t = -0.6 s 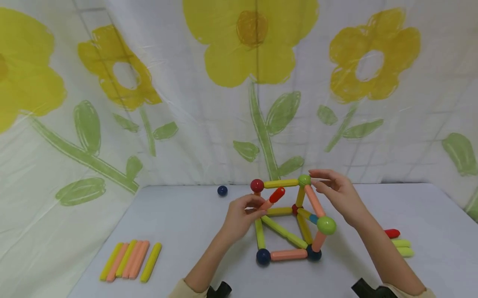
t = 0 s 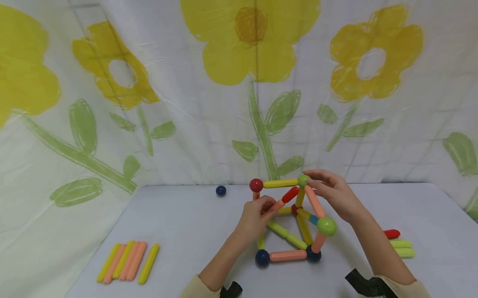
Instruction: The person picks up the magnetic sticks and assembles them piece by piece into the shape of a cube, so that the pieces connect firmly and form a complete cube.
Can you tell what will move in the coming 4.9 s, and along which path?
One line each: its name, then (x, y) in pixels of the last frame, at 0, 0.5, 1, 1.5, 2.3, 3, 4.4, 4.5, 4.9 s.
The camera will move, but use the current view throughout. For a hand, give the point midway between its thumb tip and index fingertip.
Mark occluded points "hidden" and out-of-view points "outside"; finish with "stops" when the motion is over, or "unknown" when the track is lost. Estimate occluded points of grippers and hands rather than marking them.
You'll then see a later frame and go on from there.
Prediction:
left hand: (276, 210) (276, 211) (271, 215) (260, 219) (262, 213) (260, 211) (248, 209) (238, 210) (175, 228)

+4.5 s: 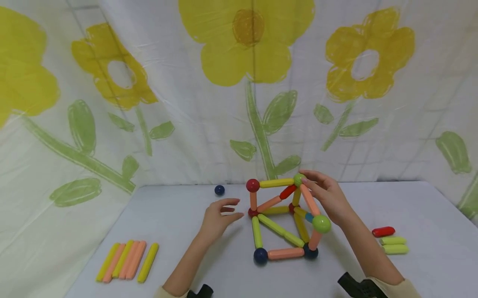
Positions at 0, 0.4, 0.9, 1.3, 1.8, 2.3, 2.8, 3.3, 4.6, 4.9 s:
long yellow magnetic stick: (148, 262) (148, 262) (148, 262) (155, 262) (184, 255) (254, 247) (262, 242) stops
left hand: (237, 209) (174, 227) (144, 253) (155, 261) (184, 247) (254, 246) (262, 243) (264, 210) (258, 209) (249, 207)
right hand: (297, 175) (298, 175) (299, 175) (299, 176) (298, 175) (298, 176) (299, 176) (298, 176) (298, 184) (286, 192)

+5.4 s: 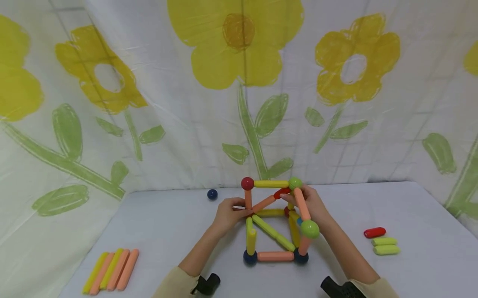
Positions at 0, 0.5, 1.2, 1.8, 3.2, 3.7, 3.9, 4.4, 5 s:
dark blue magnetic ball: (212, 195) (212, 195) (212, 194) (212, 194) (252, 227) stops
long peach magnetic stick: (128, 270) (128, 270) (128, 270) (128, 270) (128, 270) (128, 270) (128, 270) (126, 272) (150, 274)
left hand: (248, 210) (245, 212) (212, 188) (209, 193) (250, 229) (241, 225) (212, 222) (136, 242) (150, 263)
right hand: (282, 196) (280, 196) (279, 195) (290, 186) (290, 181) stops

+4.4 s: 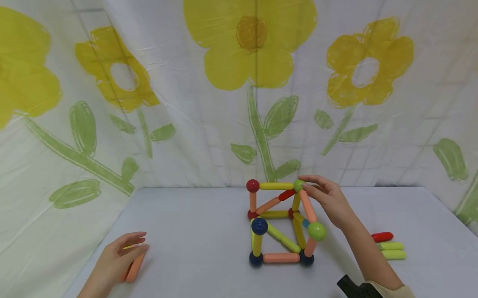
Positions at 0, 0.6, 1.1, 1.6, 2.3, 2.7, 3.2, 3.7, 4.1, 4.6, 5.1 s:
long peach magnetic stick: (136, 266) (158, 268) (166, 269) (188, 252) (224, 224) (246, 204) (252, 206) stops
left hand: (145, 237) (158, 257) (165, 259) unknown

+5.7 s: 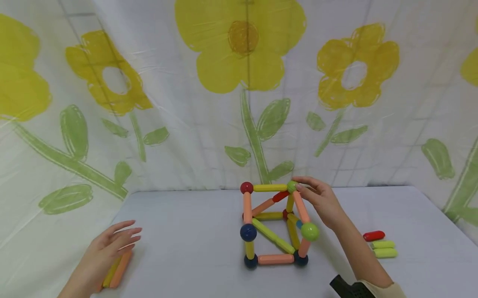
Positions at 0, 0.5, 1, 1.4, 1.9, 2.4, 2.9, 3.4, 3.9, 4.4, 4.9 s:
long peach magnetic stick: (121, 270) (127, 269) (154, 263) (159, 262) (162, 256) (207, 215) (266, 212) (271, 219) (278, 231) stops
left hand: (134, 226) (122, 250) (146, 257) (159, 255) (162, 248) (206, 214) (263, 216) (266, 224) (272, 235) (273, 234) (261, 228)

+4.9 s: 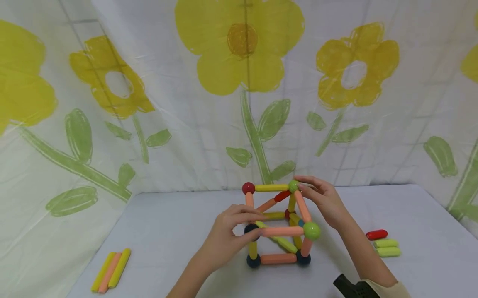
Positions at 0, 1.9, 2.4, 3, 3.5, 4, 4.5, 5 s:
long yellow magnetic stick: (104, 272) hidden hidden (112, 263) (156, 221) (217, 215) (251, 246) (259, 256)
short red magnetic stick: (376, 234) (375, 235) (374, 234) (376, 228) (357, 203) (323, 208) (307, 231) (297, 247)
right hand: (295, 182) (373, 231) (372, 233) (374, 227) (356, 206) (321, 209) (304, 230) (293, 244)

